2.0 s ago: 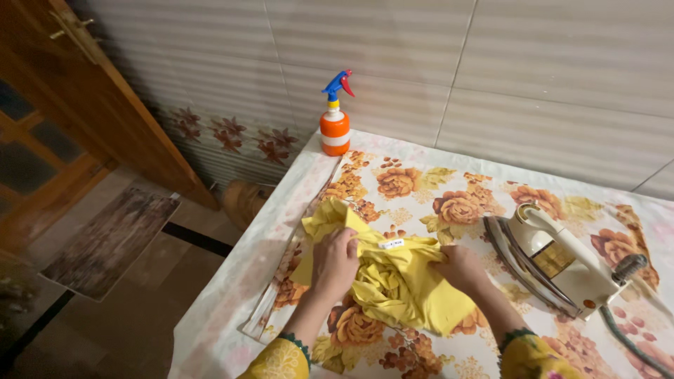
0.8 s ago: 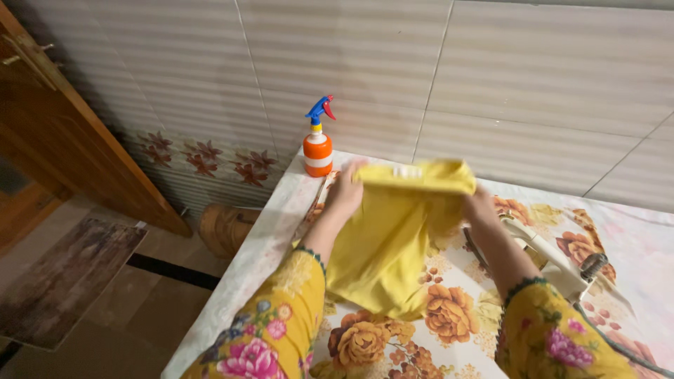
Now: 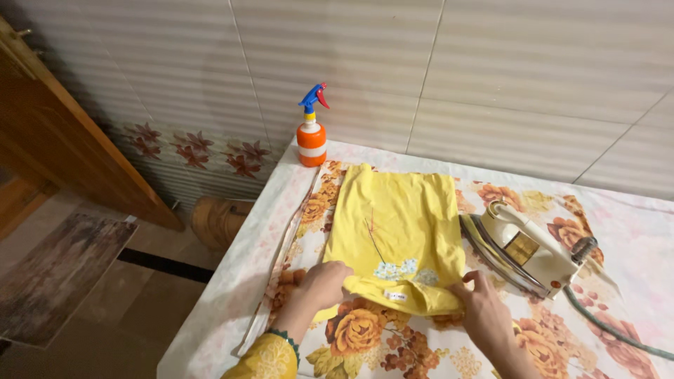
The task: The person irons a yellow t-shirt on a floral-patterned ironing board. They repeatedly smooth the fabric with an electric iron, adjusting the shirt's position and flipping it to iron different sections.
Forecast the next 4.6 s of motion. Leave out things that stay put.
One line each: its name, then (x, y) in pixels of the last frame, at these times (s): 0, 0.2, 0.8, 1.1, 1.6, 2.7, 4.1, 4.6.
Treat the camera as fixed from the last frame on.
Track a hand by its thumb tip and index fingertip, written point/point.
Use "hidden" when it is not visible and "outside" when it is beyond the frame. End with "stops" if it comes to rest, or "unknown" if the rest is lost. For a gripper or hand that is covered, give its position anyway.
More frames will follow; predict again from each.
yellow t-shirt: (396, 237) (396, 241) (400, 259) (400, 260) (403, 279) (399, 282) (393, 263) (393, 263)
cream electric iron: (521, 251) (521, 251) (521, 251) (521, 251) (521, 251) (521, 251) (501, 250) (487, 249)
left hand: (343, 289)/(350, 281) (335, 295)/(349, 292) (369, 284)/(353, 289) (336, 281)/(341, 264) (335, 297)/(331, 289) (367, 291)/(365, 273) (403, 279)/(384, 256) (403, 279)/(385, 255)
right hand: (469, 305)/(449, 284) (464, 315)/(451, 300) (465, 315)/(461, 298) (475, 311)/(467, 291) (484, 324)/(486, 318) (469, 300)/(468, 286) (513, 252)/(517, 241) (488, 242)/(496, 236)

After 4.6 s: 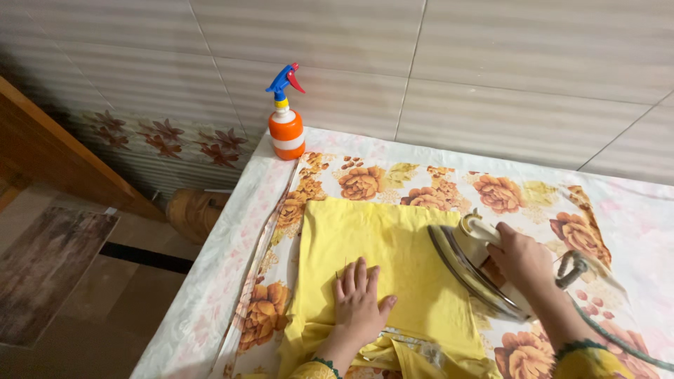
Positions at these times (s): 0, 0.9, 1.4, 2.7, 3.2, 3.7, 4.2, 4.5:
cream electric iron: (490, 268) (449, 267) (469, 274) (423, 257) (412, 232) (395, 301) (386, 233) (388, 217)
left hand: (394, 294)/(374, 265) (392, 300)/(372, 266) (392, 296)/(372, 265) (365, 283)/(359, 263) (362, 288)/(358, 265) (312, 271)/(299, 259) (308, 273)/(301, 254) (316, 280)/(314, 256)
right hand: (490, 246)/(498, 239) (456, 238)/(463, 239) (477, 246)/(489, 244) (432, 235)/(433, 226) (419, 209)/(419, 196) (406, 290)/(404, 268) (394, 214)/(391, 200) (395, 194)/(394, 183)

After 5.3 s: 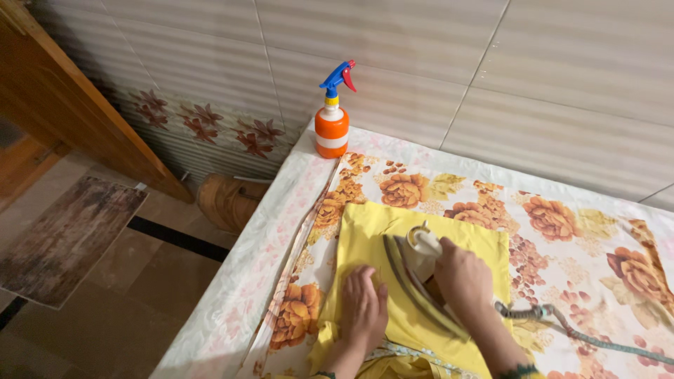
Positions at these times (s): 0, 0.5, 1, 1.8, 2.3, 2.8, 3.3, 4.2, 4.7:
cream electric iron: (428, 282) (444, 243) (448, 273) (519, 287) (505, 286) (481, 345) (450, 329) (383, 277) (375, 297)
left hand: (384, 282)/(374, 269) (403, 294)/(389, 262) (395, 275)/(379, 249) (404, 282)/(384, 258) (404, 284)/(386, 262) (397, 286)/(378, 264) (339, 286)/(327, 276) (328, 290)/(313, 271) (310, 259)/(293, 255)
right hand: (446, 257)/(443, 247) (454, 220)/(454, 210) (459, 253)/(460, 243) (537, 258)/(537, 251) (524, 260)/(524, 255) (498, 329)/(495, 310) (460, 309)/(459, 295) (386, 260)/(385, 243) (381, 282)/(380, 269)

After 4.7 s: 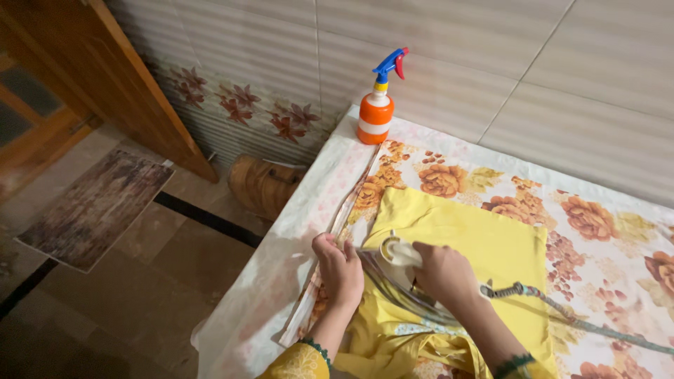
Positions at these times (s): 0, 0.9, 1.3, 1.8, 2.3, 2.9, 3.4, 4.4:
cream electric iron: (411, 282) (440, 267) (434, 243) (412, 209) (400, 251) (445, 288) (529, 295) (619, 321)
left hand: (349, 240)/(332, 235) (386, 213)/(387, 204) (382, 192)/(382, 197) (357, 193)/(354, 189) (343, 198)/(339, 190) (379, 230)/(369, 218) (434, 277)/(421, 255) (505, 311)/(492, 285)
right hand: (418, 268)/(416, 256) (456, 259)/(450, 242) (450, 233)/(446, 222) (423, 192)/(423, 186) (410, 237)/(408, 226) (460, 271)/(457, 257) (551, 272)/(549, 273) (623, 296)/(634, 255)

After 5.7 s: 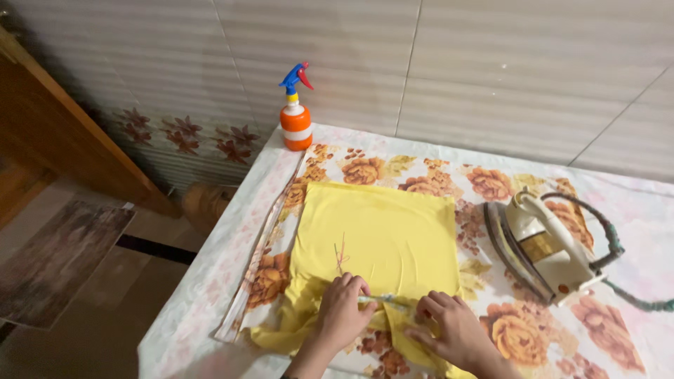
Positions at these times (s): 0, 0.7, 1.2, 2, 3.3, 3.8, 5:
yellow t-shirt: (377, 263) (374, 271) (377, 279) (383, 238) (395, 222) (395, 231) (396, 232)
cream electric iron: (539, 248) (539, 248) (539, 248) (539, 248) (539, 248) (539, 248) (525, 248)
left hand: (374, 305)/(364, 293) (328, 343)/(332, 326) (329, 369)/(331, 329) (350, 227)/(353, 217) (319, 274)/(330, 276) (339, 299)/(335, 285) (442, 290)/(444, 271)
right hand: (408, 333)/(421, 315) (424, 365)/(425, 354) outside/(426, 360) (440, 237)/(433, 242) (470, 302)/(466, 301) (452, 304)/(460, 303) (526, 225)/(542, 230)

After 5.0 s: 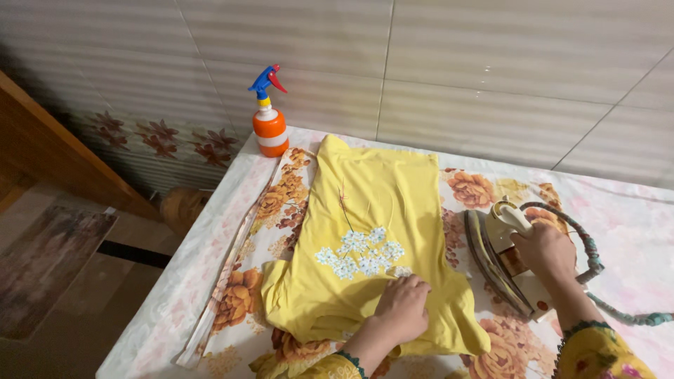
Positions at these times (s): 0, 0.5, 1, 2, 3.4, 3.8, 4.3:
cream electric iron: (511, 261) (489, 268) (470, 275) (437, 249) (422, 326) (393, 318) (380, 316)
left hand: (423, 311)/(425, 289) (388, 300)/(387, 283) (381, 305)/(381, 289) (374, 311)/(376, 296) (336, 315)/(339, 305) (314, 304)/(313, 286) (290, 278)/(276, 267)
right hand: (513, 236)/(529, 241) (506, 258)/(516, 242) (475, 257)/(485, 247) (437, 219)/(453, 216) (437, 305)/(434, 281) (404, 300)/(403, 274) (391, 300)/(387, 273)

